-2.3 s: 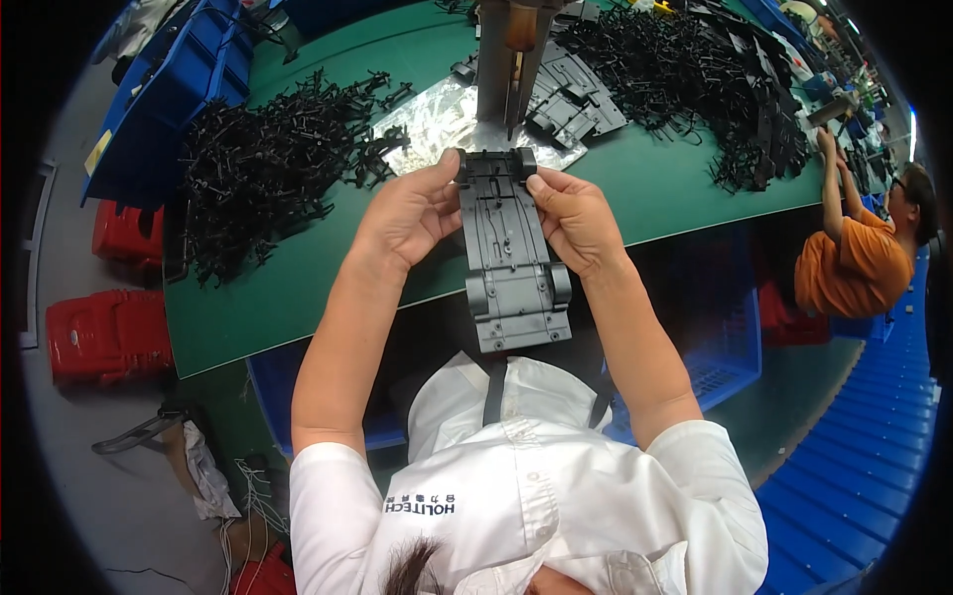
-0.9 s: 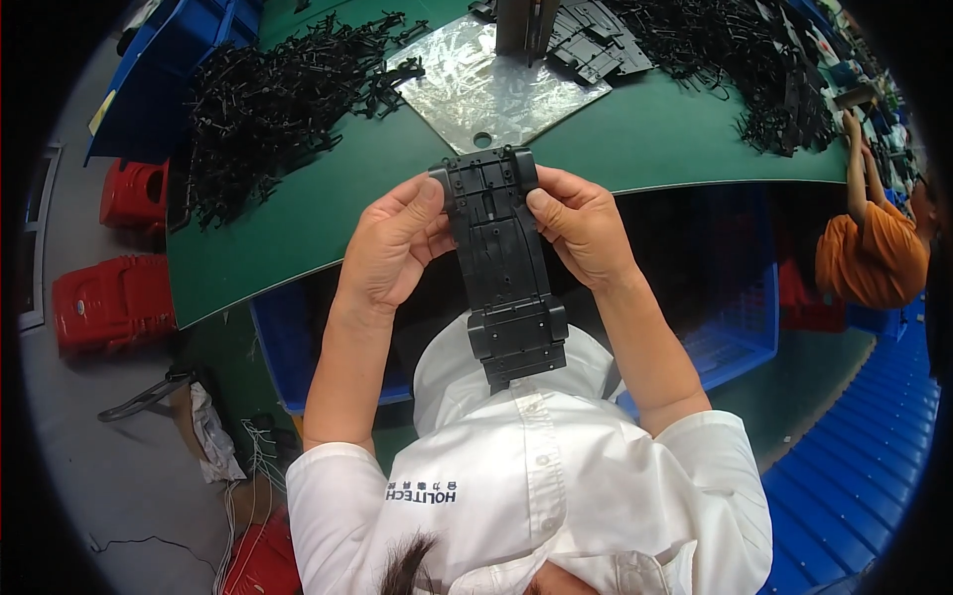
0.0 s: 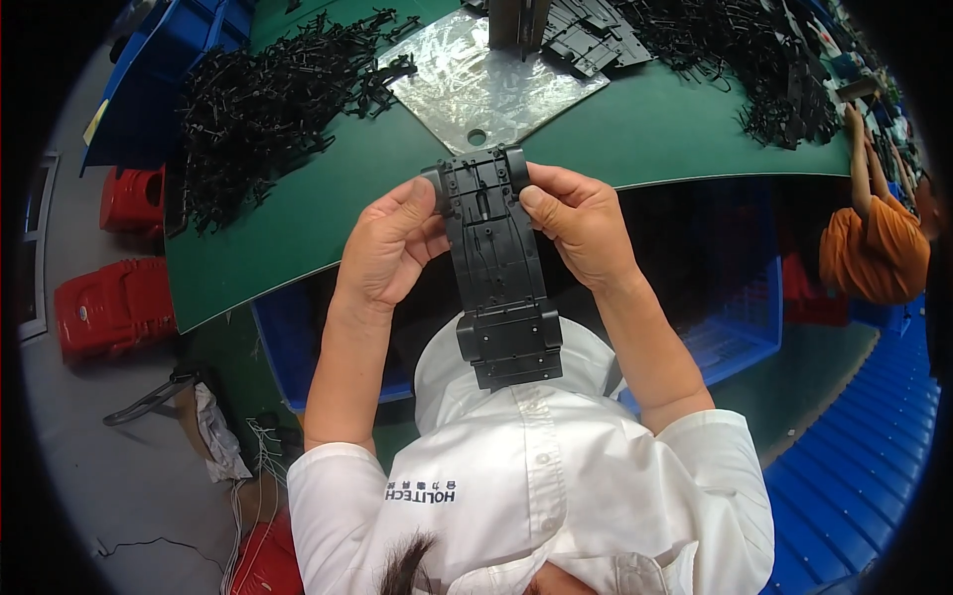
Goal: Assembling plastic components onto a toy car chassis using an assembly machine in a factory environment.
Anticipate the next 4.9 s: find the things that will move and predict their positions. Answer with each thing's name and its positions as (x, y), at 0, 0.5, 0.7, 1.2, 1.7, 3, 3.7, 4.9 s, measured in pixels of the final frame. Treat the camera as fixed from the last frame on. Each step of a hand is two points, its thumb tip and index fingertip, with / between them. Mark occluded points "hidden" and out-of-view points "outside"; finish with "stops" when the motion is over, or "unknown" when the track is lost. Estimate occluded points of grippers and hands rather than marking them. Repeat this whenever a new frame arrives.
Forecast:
black toy car chassis: (496, 263) (499, 261) (498, 262) (498, 264) (518, 231) (534, 136) (533, 131) (526, 154)
left hand: (417, 181)/(451, 182) (419, 180)/(451, 180) (418, 182)/(451, 180) (420, 182)/(452, 183) (444, 131)/(465, 147) (468, 41)/(470, 58) (468, 31)/(469, 49) (464, 56)/(467, 73)
right hand: (527, 193)/(511, 166) (529, 192)/(513, 166) (529, 193)/(513, 167) (529, 195)/(513, 169) (539, 154)/(520, 147) (538, 78)/(532, 74) (538, 71)/(533, 67) (537, 90)/(530, 84)

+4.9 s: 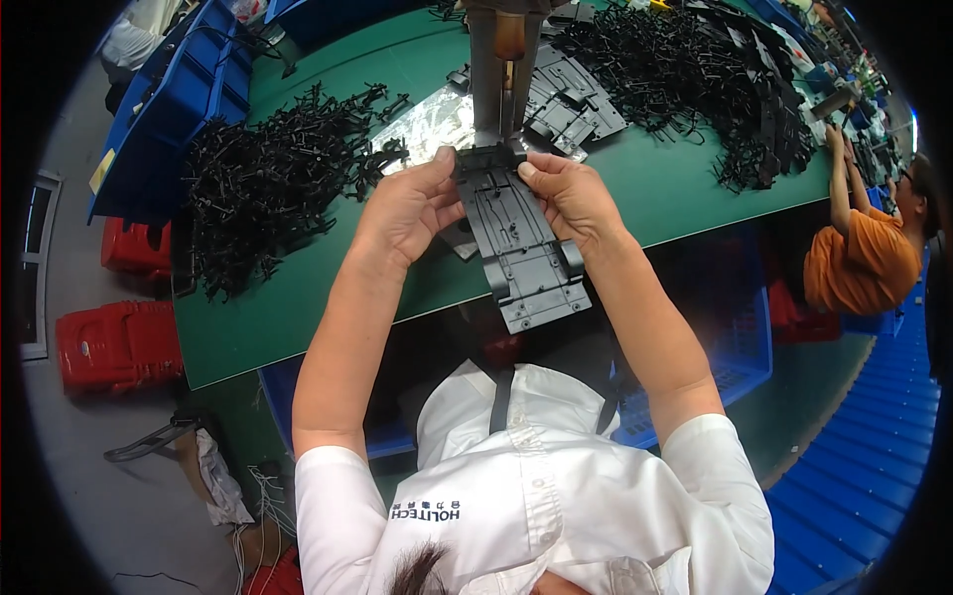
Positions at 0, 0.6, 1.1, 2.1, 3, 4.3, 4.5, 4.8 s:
black toy car chassis: (512, 234) (501, 310) (495, 333) (492, 336) (462, 292) (395, 298) (394, 299) (404, 302)
left hand: (452, 145)/(456, 160) (434, 239)/(456, 240) (425, 267)/(449, 263) (414, 268)/(439, 261) (360, 352)/(371, 309) (404, 299)/(412, 265) (402, 301)/(412, 266) (410, 309)/(420, 270)
right hand: (521, 168)/(515, 160) (521, 243)/(508, 222) (515, 265)/(502, 243) (512, 266)/(496, 245) (548, 277)/(527, 269) (666, 120)/(668, 104) (691, 113)/(691, 104) (707, 127)/(702, 115)

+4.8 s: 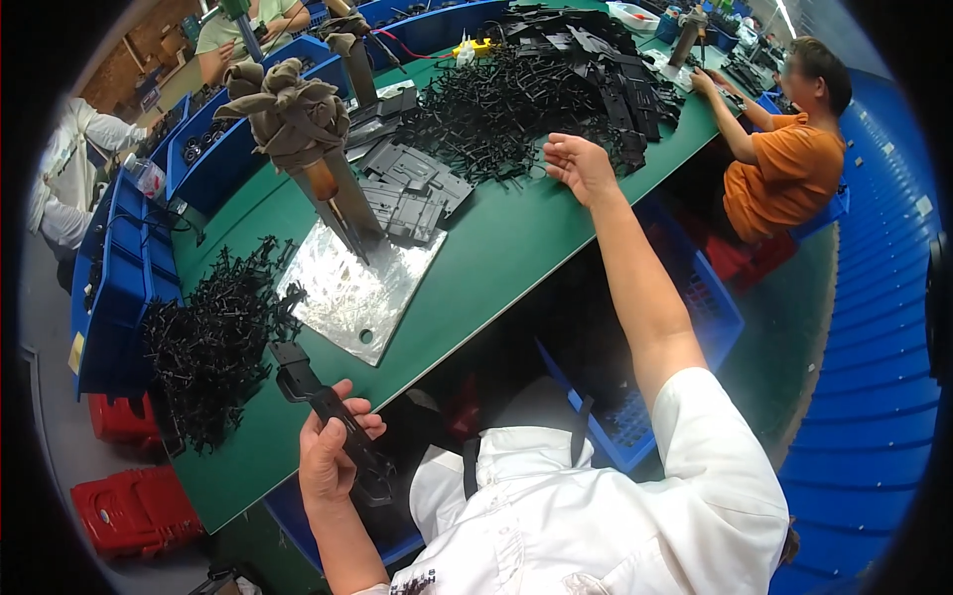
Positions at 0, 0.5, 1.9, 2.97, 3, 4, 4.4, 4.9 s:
black toy car chassis: (337, 418) (336, 427) (392, 423) (408, 437) (410, 436) (411, 434) stops
small black plastic axle bracket: (536, 164) (507, 173) (408, 372) (391, 390) (391, 390) (395, 396) stops
left hand: (336, 422)/(345, 387) (339, 427)/(343, 393) (385, 425)/(413, 396) (401, 416)/(417, 414) (403, 417)/(417, 415) (407, 418)/(415, 413) (407, 421)/(410, 413) (408, 422)/(407, 414)
right hand: (554, 145)/(547, 136) (510, 170)/(510, 166) (398, 350)/(382, 340) (410, 400)/(404, 388) (411, 399)/(405, 388) (419, 395)/(406, 392) (421, 399)/(406, 395) (421, 401)/(389, 385)

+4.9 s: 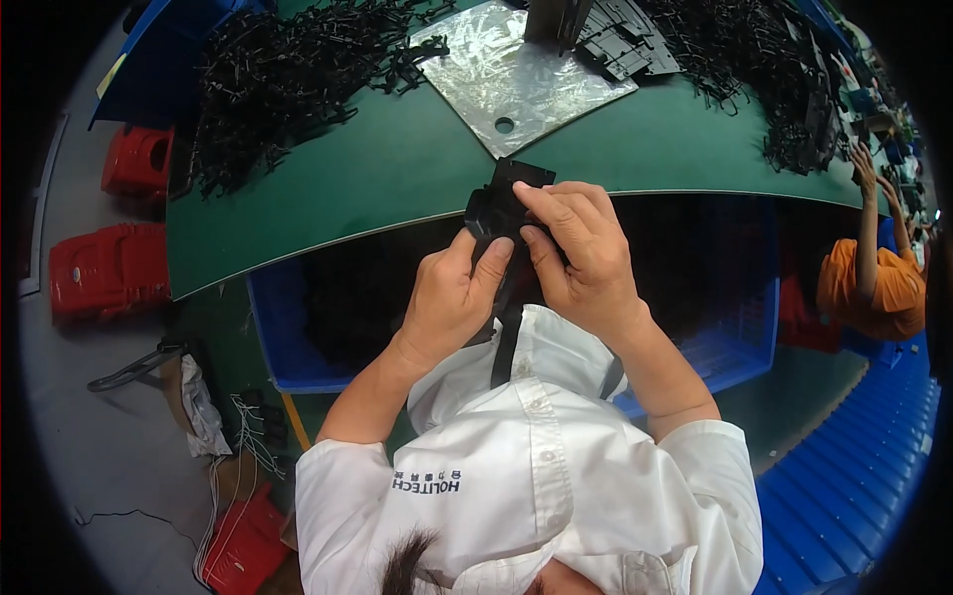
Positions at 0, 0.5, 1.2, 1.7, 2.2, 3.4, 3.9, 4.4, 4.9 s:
black toy car chassis: (511, 259) (510, 252) (503, 243) (499, 263) (499, 272) (489, 257) (526, 214) (546, 248) (532, 265)
small black plastic axle bracket: (514, 213) (514, 214) (509, 228) (504, 198) (506, 204) (505, 212) (531, 177) hidden hidden
left hand: (506, 244)/(501, 235) (507, 245)/(505, 227) (503, 258)/(502, 234) (489, 230)/(505, 235) (498, 234)/(507, 243) (505, 254)/(496, 247) (507, 255)/(504, 227) (530, 235)/(514, 219) (517, 205)/(525, 183)
right hand: (540, 228)/(526, 187) (539, 231)/(526, 192) (534, 247)/(528, 228) (537, 219)/(527, 200) (529, 219)/(529, 199) (528, 234)/(541, 199) (503, 240)/(540, 181) (584, 197)/(562, 176) (588, 200)/(550, 182)

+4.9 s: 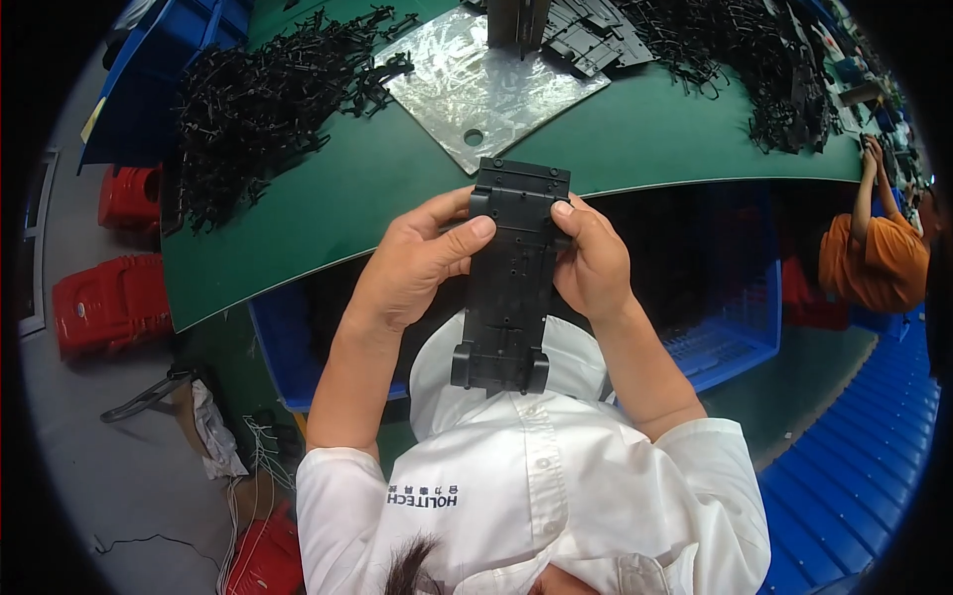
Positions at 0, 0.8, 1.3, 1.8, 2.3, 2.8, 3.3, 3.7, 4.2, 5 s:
black toy car chassis: (511, 274) (507, 283) (508, 287) stops
left hand: (488, 215)/(499, 191) (477, 214)/(497, 210) (475, 220)/(494, 217) (476, 223)/(496, 218) (476, 222)/(494, 216) (483, 228)/(499, 223) (477, 231)/(498, 228) (487, 235)/(502, 232) (479, 230)/(501, 230) (480, 232)/(497, 232)
right hand: (562, 203)/(523, 188) (557, 205)/(538, 221) (558, 212)/(534, 221) (553, 220)/(529, 213) (553, 220)/(527, 212) (552, 222)/(527, 212) (552, 225)/(526, 213) stops

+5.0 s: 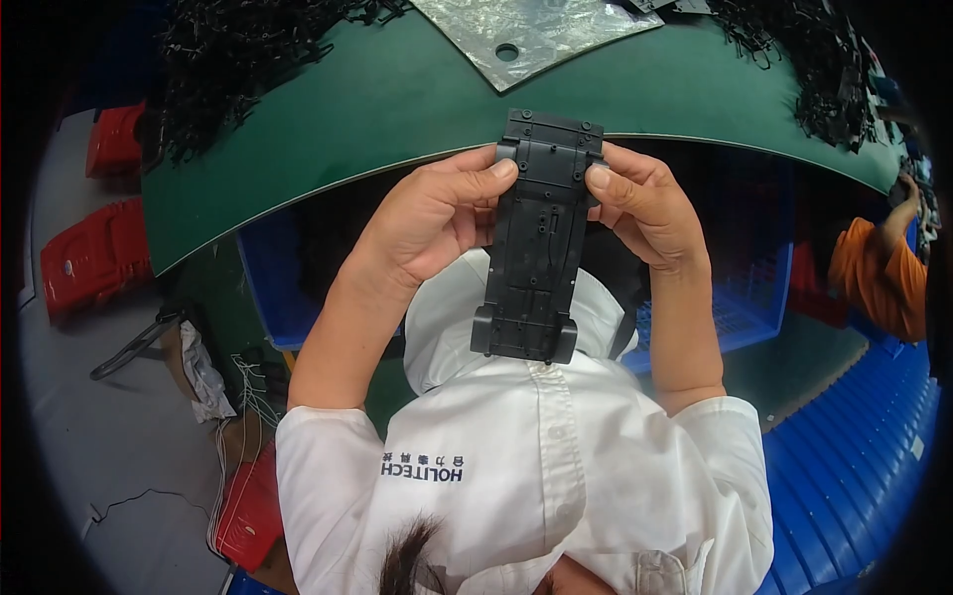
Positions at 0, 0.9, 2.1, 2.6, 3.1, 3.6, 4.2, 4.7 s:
black toy car chassis: (539, 235) (570, 231) (652, 247) (665, 238) stops
small black plastic axle bracket: hidden hidden (657, 164) (677, 172) hidden hidden hidden hidden
left hand: (511, 161)/(529, 163) (543, 179)/(552, 139) (658, 200)/(654, 156) (667, 199)/(665, 167) (628, 179)/(655, 162) (623, 169)/(645, 159) (619, 158)/(643, 156) (615, 163)/(642, 161)
right hand: (600, 169)/(564, 150) (611, 148)/(571, 139) (677, 163)/(635, 170) (645, 159)/(614, 164) (638, 163)/(623, 164) (628, 168)/(622, 173) (634, 161)/(631, 163) (629, 159)/(624, 163)

